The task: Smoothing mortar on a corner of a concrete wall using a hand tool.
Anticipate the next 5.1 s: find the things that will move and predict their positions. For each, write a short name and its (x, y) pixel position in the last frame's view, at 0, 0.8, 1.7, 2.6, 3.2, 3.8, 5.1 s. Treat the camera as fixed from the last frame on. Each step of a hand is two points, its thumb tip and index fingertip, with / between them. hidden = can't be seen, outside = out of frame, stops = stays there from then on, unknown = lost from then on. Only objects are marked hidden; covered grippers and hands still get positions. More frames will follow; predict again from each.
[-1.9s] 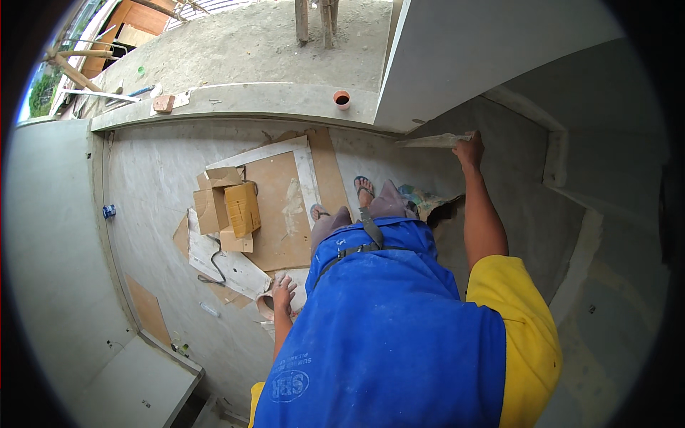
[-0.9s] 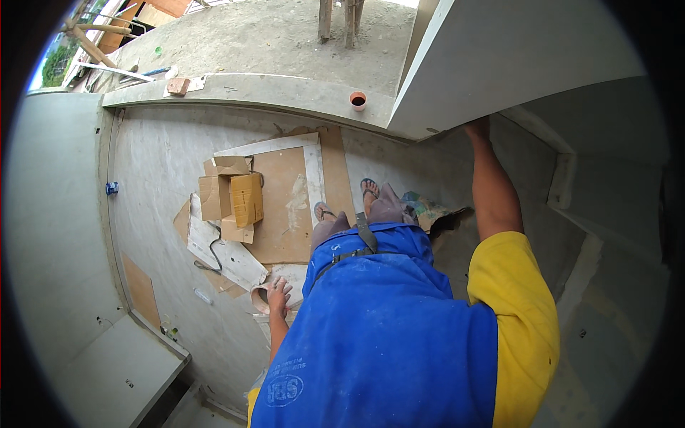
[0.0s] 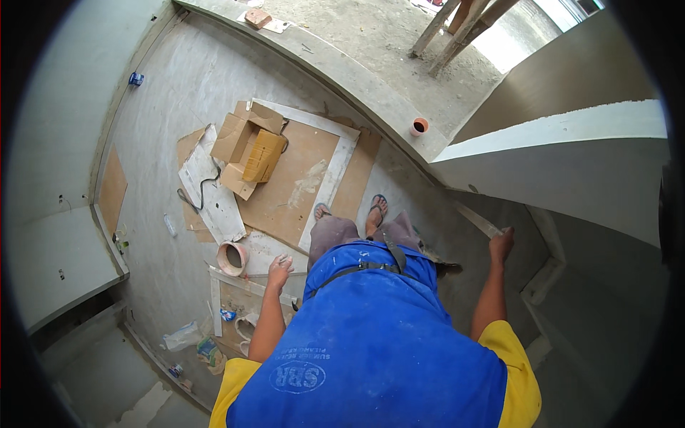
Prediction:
long narrow tile strip: (479, 221) (277, 206) (289, 206) stops
left hand: (291, 258)/(287, 254) (313, 280)/(311, 276) (358, 288)/(339, 282) (330, 300)/(328, 297) (268, 280)/(265, 273) outside (276, 283)/(273, 277)
right hand: (501, 233)/(505, 229) (290, 207)/(293, 201) (343, 208)/(348, 200) (394, 264)/(401, 262) (380, 246)/(387, 245) (378, 246)/(384, 242) (381, 239)/(387, 234)

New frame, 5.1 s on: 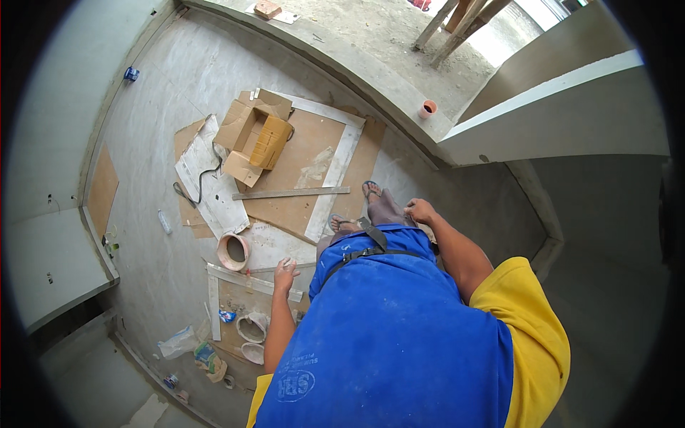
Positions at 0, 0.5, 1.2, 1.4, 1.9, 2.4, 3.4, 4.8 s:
left hand: (295, 262)/(289, 258) (310, 261)/(305, 256) (308, 265)/(302, 261) (309, 262)/(303, 258) (309, 260)/(304, 257) (312, 262)/(306, 259) (315, 304)/(311, 304) (221, 288)/(230, 291)
right hand: (403, 210)/(407, 206) (404, 206)/(408, 202) (400, 201)/(403, 197) (401, 202)/(404, 198) (402, 201)/(405, 199) (402, 201)/(405, 198) (336, 196)/(339, 190) (174, 205)/(178, 201)

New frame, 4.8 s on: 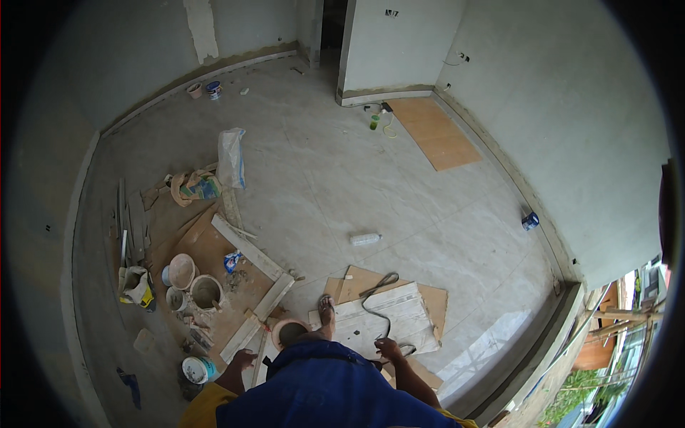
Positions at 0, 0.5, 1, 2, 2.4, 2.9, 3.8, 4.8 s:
left hand: (260, 353)/(254, 351) (304, 210)/(299, 208) (293, 229)/(289, 235) (278, 110)/(274, 117) (264, 104)/(261, 111) (261, 55)/(259, 58) (249, 57)/(247, 61) (258, 52)/(252, 60)
right hand: (375, 342)/(377, 342) (402, 274)/(403, 277) (390, 182)/(392, 183) (351, 114)/(353, 117) (316, 69)/(317, 72) (320, 69)/(322, 71) (270, 44)/(272, 45) (263, 69)/(264, 68)

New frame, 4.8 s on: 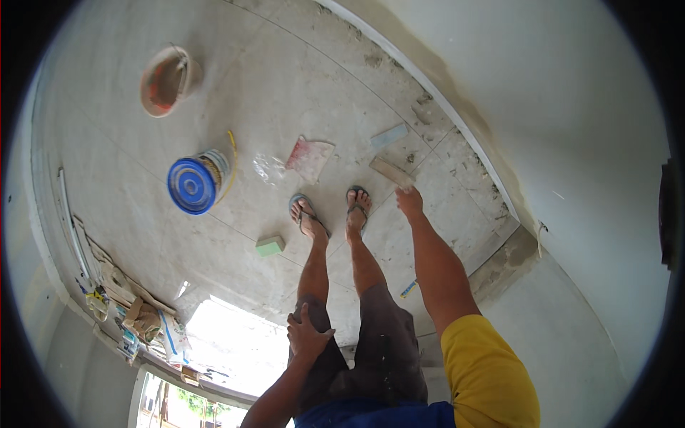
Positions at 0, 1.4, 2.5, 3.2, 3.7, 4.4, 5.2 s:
small pale blue-grey rectangular scraper: (390, 135) (412, 222) (218, 396) (227, 412) (210, 395) (226, 417) (222, 418)
left hand: (335, 336)/(307, 307) (327, 359)/(311, 337) (295, 413)/(297, 406) (302, 399)/(305, 394) (275, 422)/(278, 418) (286, 413)/(287, 409) (266, 419)/(268, 415)
right hand: (395, 188)/(400, 190) (439, 227)/(437, 204) (225, 391)/(216, 379) (227, 404)/(224, 400) (212, 392)/(207, 387) (226, 412)/(223, 409) (223, 414)/(221, 412)

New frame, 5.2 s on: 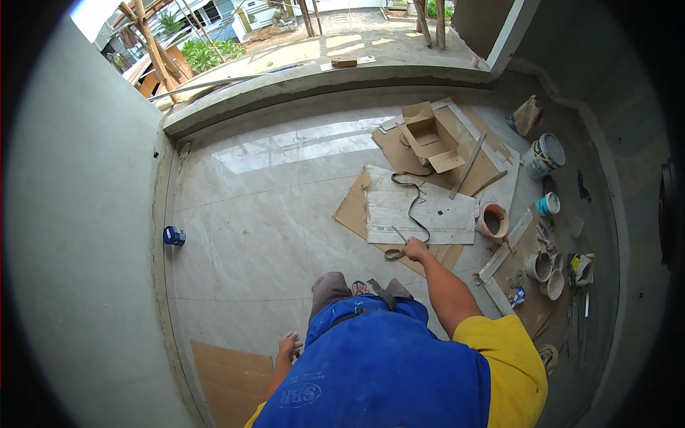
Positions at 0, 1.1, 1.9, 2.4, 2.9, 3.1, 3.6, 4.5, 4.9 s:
small pale blue-grey rectangular scraper: (401, 236) (403, 132) (412, 108) (421, 103) (472, 121) (485, 115) (474, 81) (484, 97) (487, 93)
left hand: (297, 331)/(295, 330) (305, 116)/(300, 122) (354, 40)/(352, 42) (378, 51)/(375, 55) (414, 54)/(409, 57) (425, 56)/(421, 59) (437, 55)/(434, 57) (447, 56)/(441, 55) (446, 55)/(441, 56)
right hand: (400, 249)/(407, 247) (397, 139)/(401, 143) (404, 105)/(406, 112) (415, 98)/(414, 108) (467, 116)/(470, 126) (481, 110)/(485, 118) (475, 78)/(476, 85) (485, 96)/(483, 97) (488, 93)/(486, 95)

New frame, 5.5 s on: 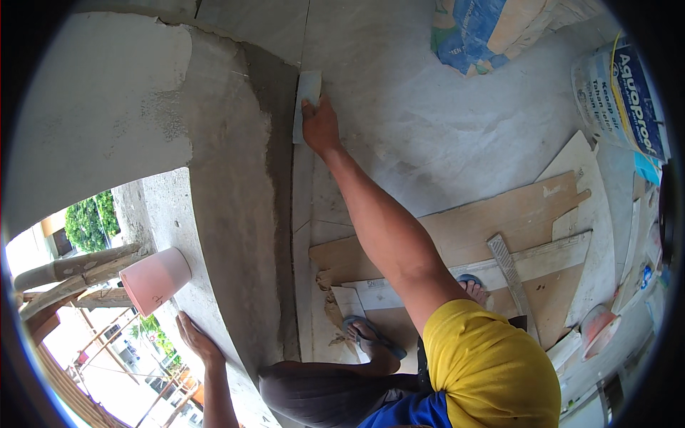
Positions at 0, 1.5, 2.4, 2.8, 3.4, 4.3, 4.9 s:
small pale blue-grey rectangular scraper: (307, 104) (314, 206) (301, 236) (299, 201) (302, 294) (300, 151) (303, 226)
right hand: (305, 101)/(313, 103) (314, 205)/(315, 209) (297, 240)/(303, 239) (294, 206)/(300, 209) (298, 293)/(303, 292) (304, 163)/(310, 161) (303, 237)/(307, 233)

